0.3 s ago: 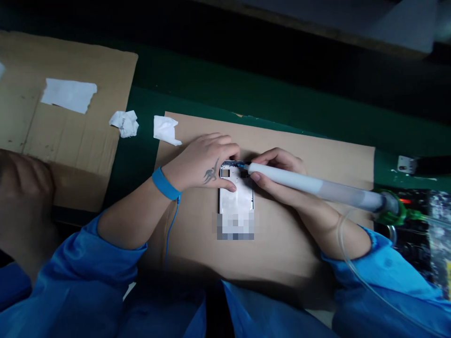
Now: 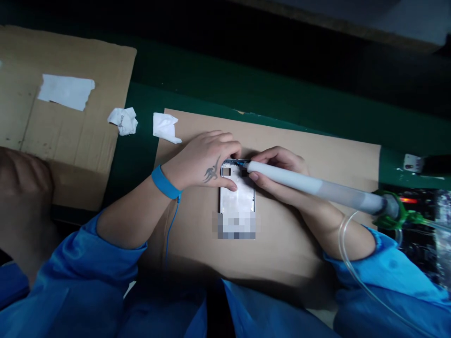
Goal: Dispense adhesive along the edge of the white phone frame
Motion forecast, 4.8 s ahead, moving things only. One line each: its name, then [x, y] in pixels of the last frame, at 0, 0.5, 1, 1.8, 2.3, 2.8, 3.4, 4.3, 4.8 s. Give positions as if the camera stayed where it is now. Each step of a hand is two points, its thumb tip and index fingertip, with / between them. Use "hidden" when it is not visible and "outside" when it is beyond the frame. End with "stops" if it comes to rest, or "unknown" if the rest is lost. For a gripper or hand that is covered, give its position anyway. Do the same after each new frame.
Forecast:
white adhesive syringe with green cap: [321, 189] [321, 190] [326, 190] [329, 187] [333, 185] [335, 184] [333, 184] [326, 184] [330, 184]

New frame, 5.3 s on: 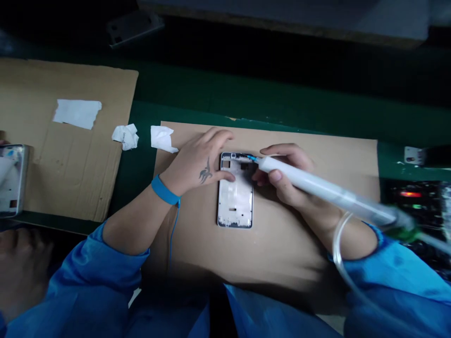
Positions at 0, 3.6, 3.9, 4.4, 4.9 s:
white adhesive syringe with green cap: [330, 193] hidden [374, 247] [313, 142] [298, 135]
white phone frame: [236, 190] [232, 159] [227, 167] [222, 195] [225, 211]
left hand: [236, 175]/[231, 144] [245, 132]/[242, 112] [237, 143]/[236, 129] [229, 173]/[232, 152] [227, 194]/[226, 169]

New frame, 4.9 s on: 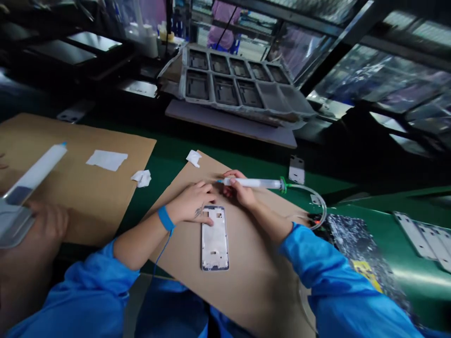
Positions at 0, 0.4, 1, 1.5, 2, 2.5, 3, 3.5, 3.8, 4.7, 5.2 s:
white adhesive syringe with green cap: [254, 183] [251, 191] [264, 202] [258, 205] [257, 205] [259, 204] [261, 205] stops
white phone frame: [214, 238] [226, 244] [217, 219] [218, 222] stops
left hand: [216, 223]/[214, 204] [223, 234]/[218, 213] [215, 212]/[211, 194] [219, 211]/[212, 196] stops
right hand: [228, 177]/[225, 176] [228, 180]/[223, 175] [226, 196]/[226, 196] [220, 197]/[225, 196] [219, 198]/[224, 196] [219, 198]/[224, 197] [218, 199]/[225, 198] [219, 199]/[227, 198] [219, 198]/[228, 198] stops

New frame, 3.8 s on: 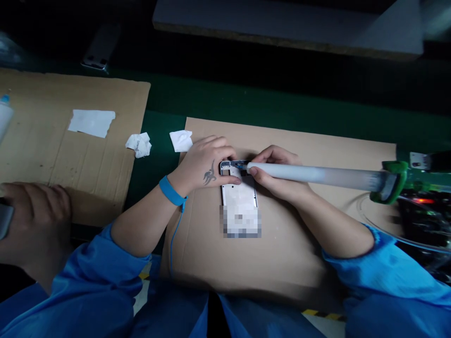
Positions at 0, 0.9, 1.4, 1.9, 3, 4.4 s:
white adhesive syringe with green cap: [322, 176] [324, 173] [321, 172] [313, 173] [320, 172] [322, 174]

